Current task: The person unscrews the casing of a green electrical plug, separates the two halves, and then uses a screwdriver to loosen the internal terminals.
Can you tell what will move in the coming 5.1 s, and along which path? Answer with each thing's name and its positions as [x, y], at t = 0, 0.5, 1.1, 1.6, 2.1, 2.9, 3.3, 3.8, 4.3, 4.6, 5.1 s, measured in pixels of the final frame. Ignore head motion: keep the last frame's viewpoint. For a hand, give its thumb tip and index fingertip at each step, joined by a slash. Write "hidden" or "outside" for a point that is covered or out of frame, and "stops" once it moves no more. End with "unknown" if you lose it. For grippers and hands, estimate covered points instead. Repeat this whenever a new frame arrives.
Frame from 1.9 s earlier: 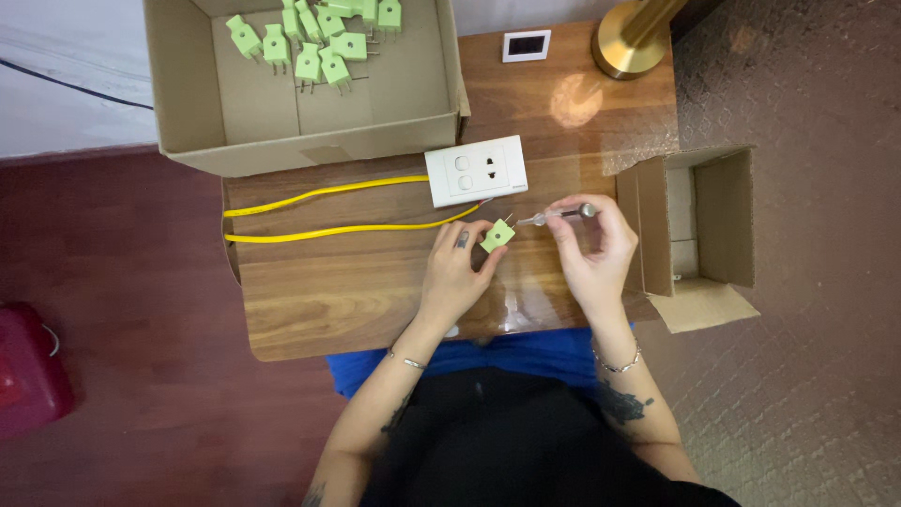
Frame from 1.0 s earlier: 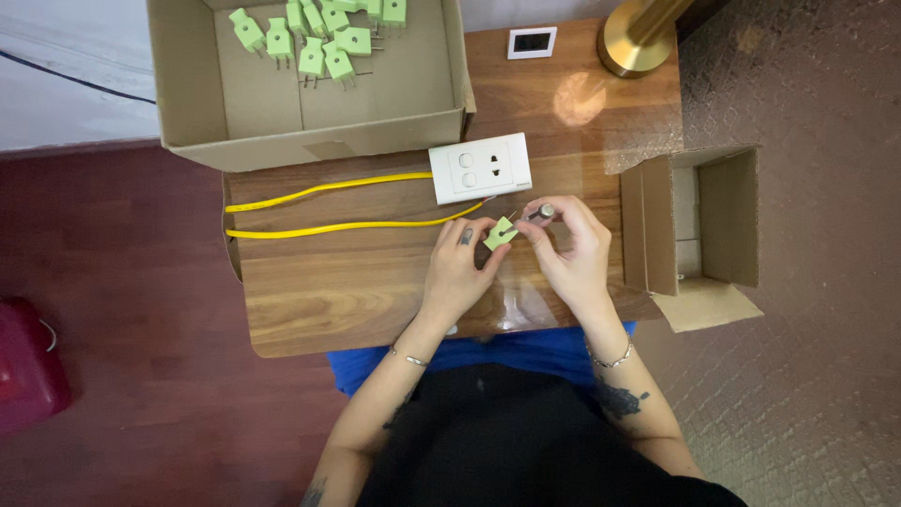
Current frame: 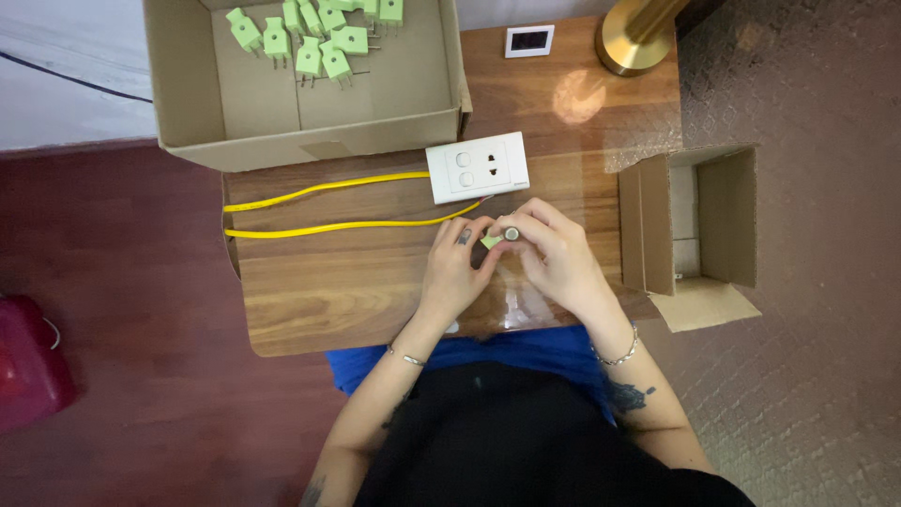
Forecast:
right hand: [503, 234]/[495, 233] [503, 244]/[520, 223] [491, 256]/[502, 226] [516, 233]/[488, 218] [489, 253]/[496, 230] [491, 243]/[495, 228] [506, 239]/[491, 196] [505, 243]/[493, 232] [490, 250]/[504, 221] [498, 241]/[495, 227] [500, 236]/[492, 206]

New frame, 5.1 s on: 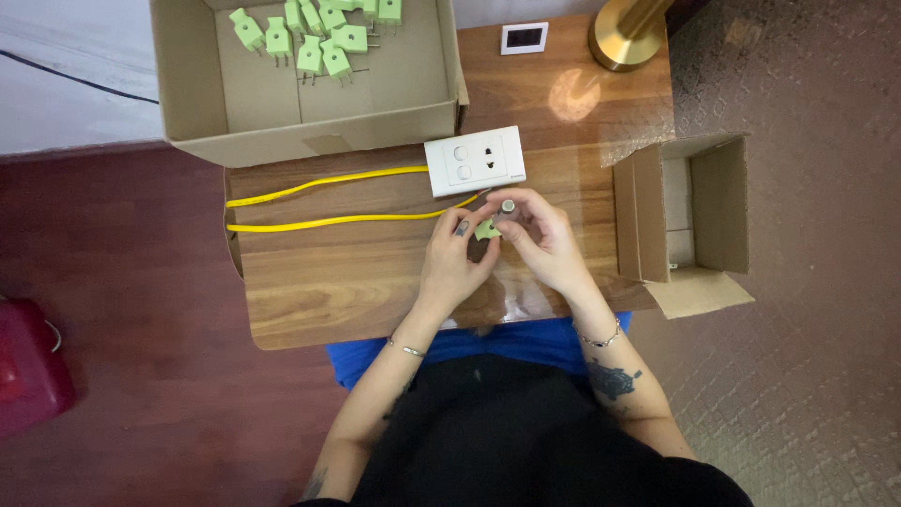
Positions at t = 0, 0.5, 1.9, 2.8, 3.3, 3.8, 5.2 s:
green plug cover half: [487, 228] [489, 229] [492, 226] [492, 221] [492, 229] [491, 236] [503, 207]
clear-handled tester screwdriver: [503, 211] [503, 214] [555, 167] stops
tiny metal screw: hidden hidden [495, 226] [494, 221] [493, 229] [493, 236] [505, 206]
right hand: [498, 223]/[489, 195] [498, 220]/[489, 203] [555, 200]/[559, 194] [525, 214]/[520, 207] [529, 213]/[523, 206] [497, 248]/[499, 222] [517, 216]/[509, 198]

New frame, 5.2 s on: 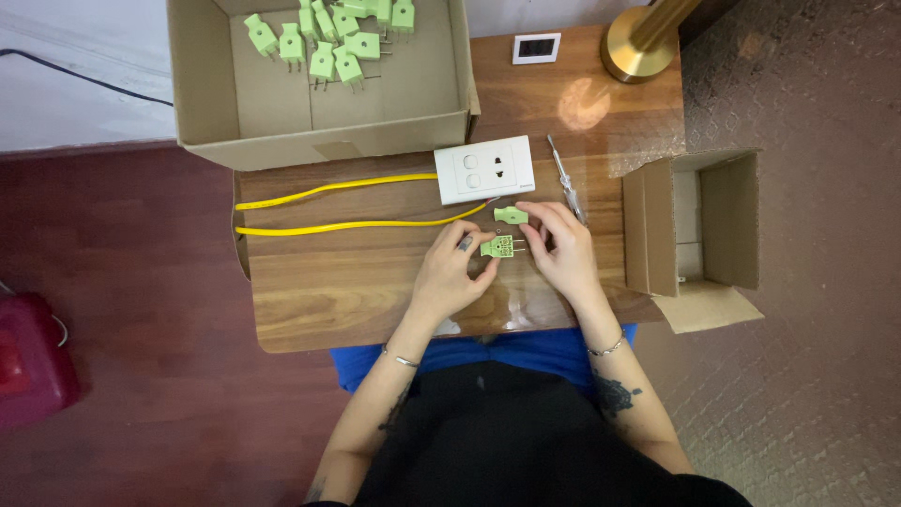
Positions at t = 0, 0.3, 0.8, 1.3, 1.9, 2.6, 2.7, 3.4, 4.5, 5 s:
tiny metal screw: [512, 215] [509, 219] [504, 224] [498, 229] stops
right hand: [525, 225]/[517, 207] [524, 232]/[513, 215] [525, 229]/[510, 223] [532, 226]/[523, 215] [532, 232]/[522, 223] [521, 240]/[518, 241] [523, 240]/[518, 242] [529, 236]/[527, 234] [514, 255]/[515, 248] [518, 254]/[517, 250]

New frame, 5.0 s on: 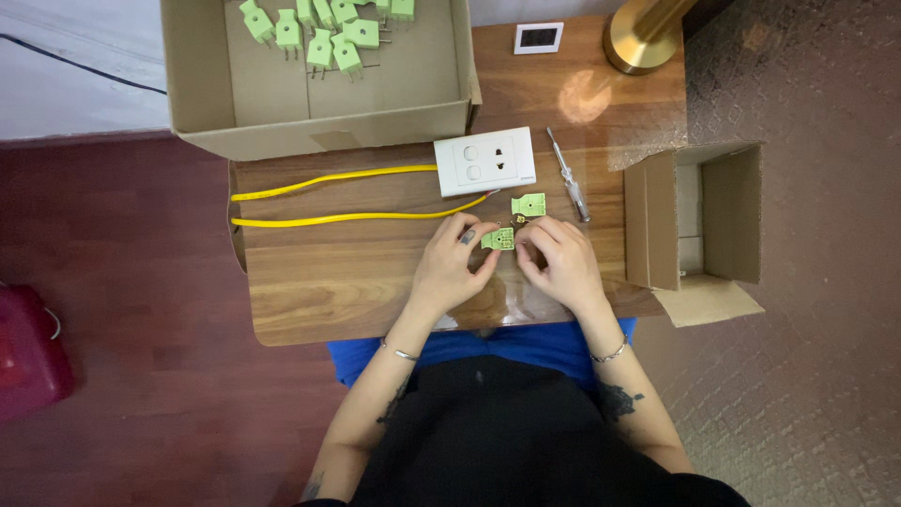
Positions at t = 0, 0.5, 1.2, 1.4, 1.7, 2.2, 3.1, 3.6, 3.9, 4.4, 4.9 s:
yellow cable: [365, 215] [365, 215] [365, 215] [365, 215] [366, 216] [366, 222] [364, 241] stops
left hand: [496, 252]/[496, 229] [496, 252]/[496, 230] [496, 254]/[498, 228] [488, 246]/[493, 229] [459, 228]/[470, 216] [462, 221]/[464, 217] [476, 251]/[479, 245] [477, 244]/[478, 241] stops
right hand: [519, 247]/[518, 243] [534, 234]/[533, 231] [508, 249]/[511, 229] [509, 250]/[510, 231] [508, 249]/[510, 228] [508, 248]/[510, 227] [510, 248]/[510, 228] [510, 247]/[512, 226] [509, 248]/[511, 226] [512, 244]/[514, 223] [531, 236]/[529, 230]

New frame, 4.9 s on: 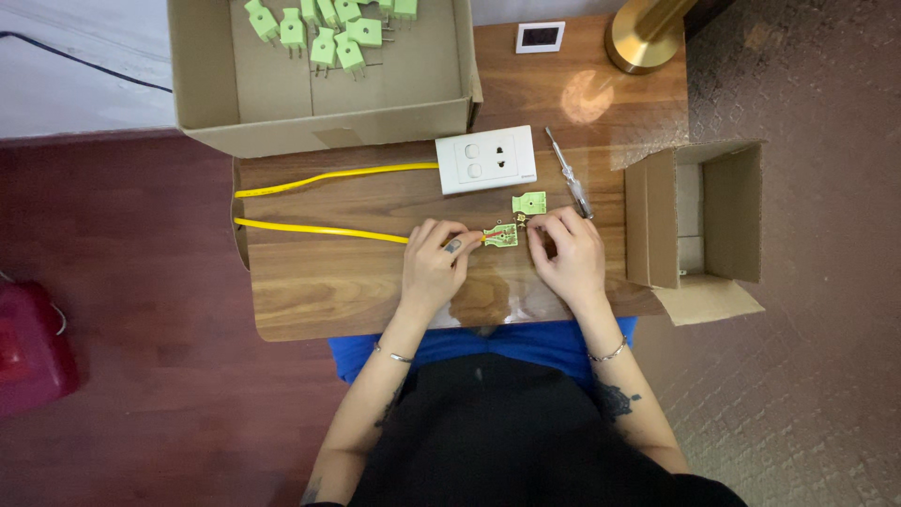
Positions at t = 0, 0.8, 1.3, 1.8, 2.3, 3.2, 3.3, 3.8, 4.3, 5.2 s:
right hand: [532, 234]/[529, 228] [529, 232]/[529, 228] [520, 239]/[517, 239] [527, 238]/[515, 240] [530, 229]/[525, 226] [540, 222]/[540, 223] [538, 223]/[537, 223] [530, 226]/[529, 228] [515, 236]/[517, 230] [546, 215]/[541, 208]

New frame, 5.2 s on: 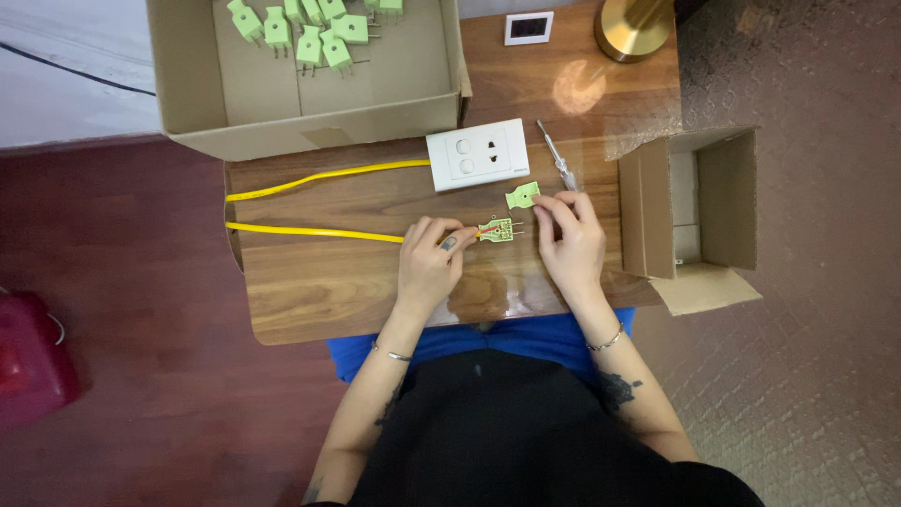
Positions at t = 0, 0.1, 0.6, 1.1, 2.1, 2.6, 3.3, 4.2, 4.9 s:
green plug cover half: [524, 196] [524, 195] [526, 199] [536, 196] [530, 199] [500, 230] stops
left hand: [470, 235]/[475, 235] [470, 236]/[474, 234] [471, 235]/[475, 233] [470, 237]/[475, 235] [470, 236]/[475, 236] [473, 238]/[474, 236] [474, 240]/[476, 237] [489, 247]/[494, 239] [484, 243]/[493, 241]
right hand: [540, 209]/[535, 202] [539, 210]/[535, 201] [527, 214]/[530, 195] [548, 207]/[548, 190] [530, 215]/[541, 192] [504, 244]/[503, 218] [501, 245]/[498, 222] [509, 243]/[508, 237] [504, 242]/[504, 223]

